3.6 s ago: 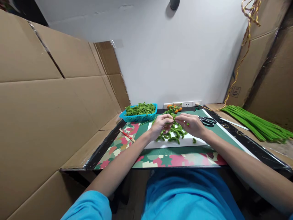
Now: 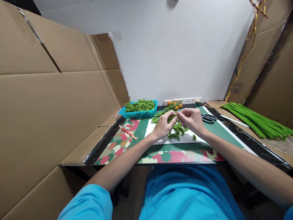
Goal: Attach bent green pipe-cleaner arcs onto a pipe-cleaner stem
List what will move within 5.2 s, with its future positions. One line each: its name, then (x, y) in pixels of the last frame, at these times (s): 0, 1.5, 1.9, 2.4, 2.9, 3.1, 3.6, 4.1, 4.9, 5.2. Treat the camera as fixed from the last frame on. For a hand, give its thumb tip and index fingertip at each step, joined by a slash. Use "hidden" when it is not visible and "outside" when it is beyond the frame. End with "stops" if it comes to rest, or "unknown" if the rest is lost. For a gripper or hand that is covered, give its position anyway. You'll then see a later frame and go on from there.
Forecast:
right hand: (175, 113)/(178, 119) (176, 116)/(179, 121) (178, 120)/(178, 122) (179, 119)/(174, 116) (180, 119)/(177, 121) (178, 119)/(177, 122) (176, 114)/(180, 121) (176, 114)/(181, 121) (174, 114)/(184, 120) (174, 112)/(180, 120)

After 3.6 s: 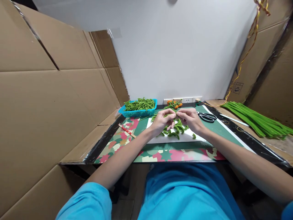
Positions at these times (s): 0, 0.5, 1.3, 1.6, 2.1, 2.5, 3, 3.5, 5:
left hand: (177, 114)/(174, 116) (178, 115)/(176, 118) (175, 118)/(176, 120) (175, 117)/(175, 118) (175, 122)/(177, 124) (178, 114)/(175, 119) (179, 116)/(174, 119) (178, 115)/(176, 119) (181, 118)/(174, 119)

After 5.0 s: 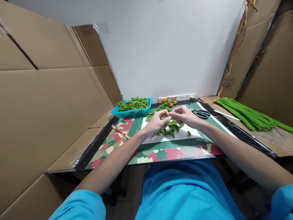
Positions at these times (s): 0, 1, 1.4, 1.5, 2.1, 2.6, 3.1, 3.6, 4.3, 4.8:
left hand: (175, 117)/(168, 118) (173, 113)/(169, 119) (174, 114)/(172, 120) (174, 114)/(173, 120) (177, 116)/(178, 125) (176, 115)/(177, 124) (175, 114)/(178, 124) (174, 116)/(175, 126) stops
right hand: (168, 112)/(175, 118) (173, 105)/(176, 114) (172, 105)/(177, 114) (173, 104)/(177, 112) (172, 107)/(174, 113) (170, 112)/(168, 110) (170, 111)/(167, 109) (174, 110)/(169, 110) (173, 110)/(168, 109) (174, 111)/(170, 110)

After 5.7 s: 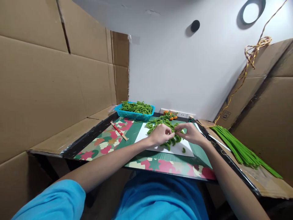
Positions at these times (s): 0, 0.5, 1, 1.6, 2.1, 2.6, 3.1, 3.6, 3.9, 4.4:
small bent green pipe-cleaner arc: (184, 150) (184, 150) (184, 150) (182, 147) (182, 146) stops
left hand: (175, 134)/(170, 139) (172, 131)/(168, 138) (173, 132)/(168, 139) (173, 133)/(168, 140) (173, 134)/(169, 140) (173, 134)/(168, 140) (174, 134)/(166, 140) (174, 135)/(167, 140) (171, 131)/(165, 137) (152, 113)/(150, 116)
right hand: (176, 132)/(173, 132) (185, 145)/(186, 146) (183, 151)/(184, 149) (185, 152)/(180, 148) (184, 151)/(179, 146) (186, 147)/(181, 145) (184, 142)/(185, 144) (182, 141)/(183, 143) (185, 123)/(189, 130) (207, 125)/(208, 125)

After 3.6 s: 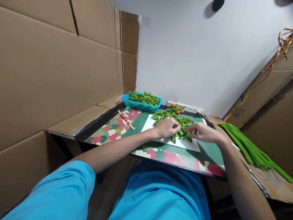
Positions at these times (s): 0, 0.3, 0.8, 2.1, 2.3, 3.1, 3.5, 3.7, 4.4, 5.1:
left hand: (180, 127)/(172, 132) (178, 123)/(170, 129) (158, 104)/(156, 107) (151, 103)/(150, 106) (155, 105)/(155, 107) (163, 138)/(170, 117) (166, 135)/(170, 119) (169, 124)/(171, 114) (158, 111)/(161, 112) (155, 115)/(157, 112)
right hand: (188, 134)/(188, 136) (192, 116)/(196, 124) (215, 121)/(216, 121) (220, 126)/(222, 128) (220, 126)/(222, 127) (181, 124)/(179, 118) (183, 119)/(180, 115) (184, 119)/(182, 117) (187, 121)/(183, 118) (191, 115)/(188, 114)

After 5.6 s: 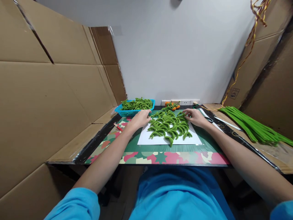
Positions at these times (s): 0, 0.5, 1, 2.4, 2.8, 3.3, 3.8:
small bent green pipe-cleaner arc: (187, 134) (187, 134) (187, 134) (185, 133) (185, 112) (182, 117) hidden
left hand: (150, 117)/(152, 114) (151, 116)/(152, 116) (152, 118)/(153, 117) (159, 132)/(157, 128) (160, 128)/(155, 127) (161, 122)/(152, 126) (160, 119)/(152, 124)
right hand: (184, 116)/(182, 113) (184, 113)/(182, 110) (183, 116)/(181, 113) (187, 135)/(186, 132) (183, 112)/(184, 112) (183, 119)/(181, 120) (190, 118)/(189, 119)

